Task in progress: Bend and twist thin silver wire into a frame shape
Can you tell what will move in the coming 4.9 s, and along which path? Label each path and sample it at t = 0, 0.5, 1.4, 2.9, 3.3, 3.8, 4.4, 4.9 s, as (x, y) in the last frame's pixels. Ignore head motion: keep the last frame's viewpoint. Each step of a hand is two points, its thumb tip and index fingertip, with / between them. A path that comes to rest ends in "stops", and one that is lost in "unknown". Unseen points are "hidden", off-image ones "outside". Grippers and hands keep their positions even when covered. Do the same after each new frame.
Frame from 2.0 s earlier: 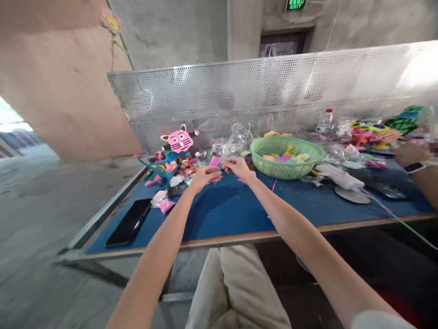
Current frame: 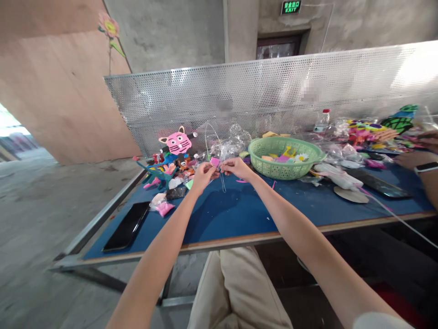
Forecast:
thin silver wire: (216, 157) (214, 164) (219, 172) (228, 182) (228, 182) (224, 186) (220, 184) (219, 184)
left hand: (218, 167)/(215, 167) (221, 169)/(218, 169) (219, 170)/(218, 178) (226, 182)/(228, 181) (226, 182)/(228, 182) (226, 178)/(225, 182) (223, 178)/(224, 182) (223, 176)/(223, 182)
right hand: (220, 168)/(219, 169) (218, 166)/(214, 166) (223, 166)/(221, 170) (231, 180)/(229, 184) (233, 181)/(230, 184) (232, 179)/(230, 184) (226, 177)/(225, 179) (227, 177)/(224, 179)

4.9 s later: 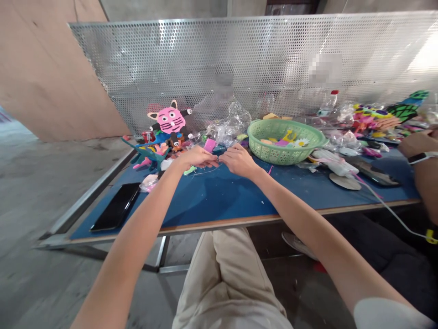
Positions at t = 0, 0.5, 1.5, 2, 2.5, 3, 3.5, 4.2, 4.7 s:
thin silver wire: (214, 166) (215, 167) (215, 165) (213, 166) (210, 164) (213, 161) (211, 161) (211, 161) (216, 158)
left hand: (219, 158)/(218, 165) (218, 158)/(219, 162) (217, 158)/(221, 158) (218, 157)/(220, 158) (217, 156)/(218, 154) (217, 154)/(221, 154) (220, 149)/(217, 160) (223, 157)/(218, 164) (217, 157)/(215, 159)

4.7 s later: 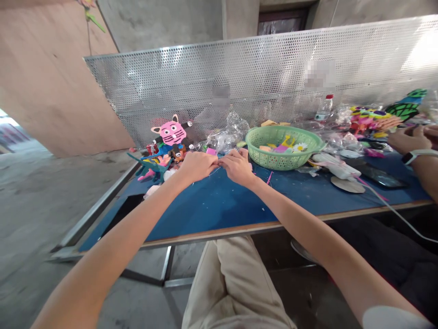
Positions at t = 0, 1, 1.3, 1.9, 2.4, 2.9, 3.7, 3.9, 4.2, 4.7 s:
left hand: (216, 166)/(215, 168) (213, 162)/(215, 164) (216, 163)/(215, 164) (214, 167)/(214, 166) (210, 162)/(217, 162) (213, 161)/(211, 171) (211, 169)/(211, 172) (210, 167)/(211, 171) (214, 162)/(212, 156) (206, 172)/(208, 157)

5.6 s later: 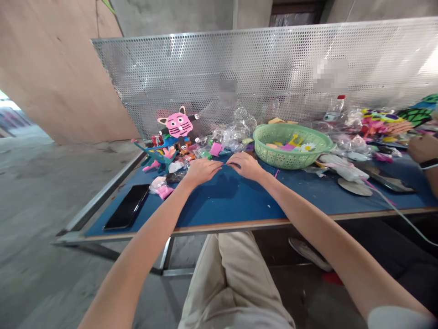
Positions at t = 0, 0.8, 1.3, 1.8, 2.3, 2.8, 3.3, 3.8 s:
thin silver wire: (224, 165) (230, 175) (237, 175) (248, 178) (250, 179) (250, 178) hidden hidden
left hand: (220, 168)/(222, 164) (224, 188)/(228, 177) (224, 191)/(229, 177) (226, 191)/(230, 177) (225, 191)/(230, 177) (225, 192)/(229, 177) (225, 191)/(229, 176) (227, 186)/(228, 175)
right hand: (229, 165)/(226, 166) (236, 175)/(234, 176) (247, 177)/(242, 177) (235, 177)/(245, 177) (235, 179)/(247, 177) (241, 173)/(242, 174) (241, 193)/(237, 176) (254, 183)/(247, 171)

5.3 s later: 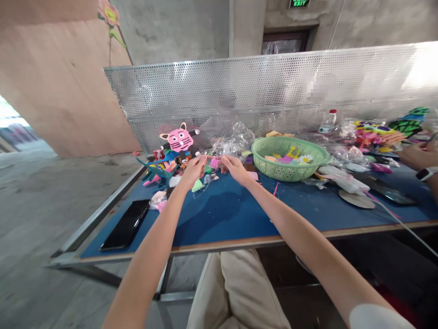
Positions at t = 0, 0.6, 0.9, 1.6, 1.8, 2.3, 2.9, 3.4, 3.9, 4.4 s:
thin silver wire: (214, 158) (218, 168) stops
left hand: (209, 154)/(214, 159) (214, 166)/(213, 169) (212, 169)/(209, 171) (211, 171)/(211, 173) (218, 178)/(214, 172) (215, 175)/(214, 175) stops
right hand: (222, 156)/(216, 161) (227, 164)/(226, 164) (224, 169)/(223, 170) (227, 166)/(225, 169) (227, 165)/(226, 166) (225, 168)/(228, 171) (229, 165)/(226, 167) (229, 165)/(224, 167) (227, 162)/(223, 167) (226, 166)/(224, 168)

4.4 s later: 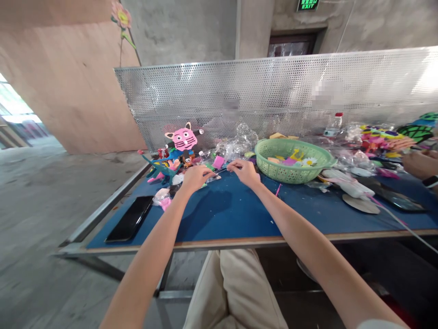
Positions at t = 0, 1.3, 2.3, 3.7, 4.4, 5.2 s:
thin silver wire: (220, 170) (222, 151) (221, 169) (219, 171) (220, 172) (219, 176)
left hand: (215, 173)/(213, 175) (217, 172)/(207, 160) (214, 164)/(218, 163) (209, 163)/(209, 167) (219, 177)/(217, 169) (219, 178)/(220, 174)
right hand: (228, 167)/(227, 168) (234, 158)/(229, 159) (229, 166)/(228, 171) (228, 167)/(228, 155) (227, 177)/(222, 164) (223, 178)/(218, 170)

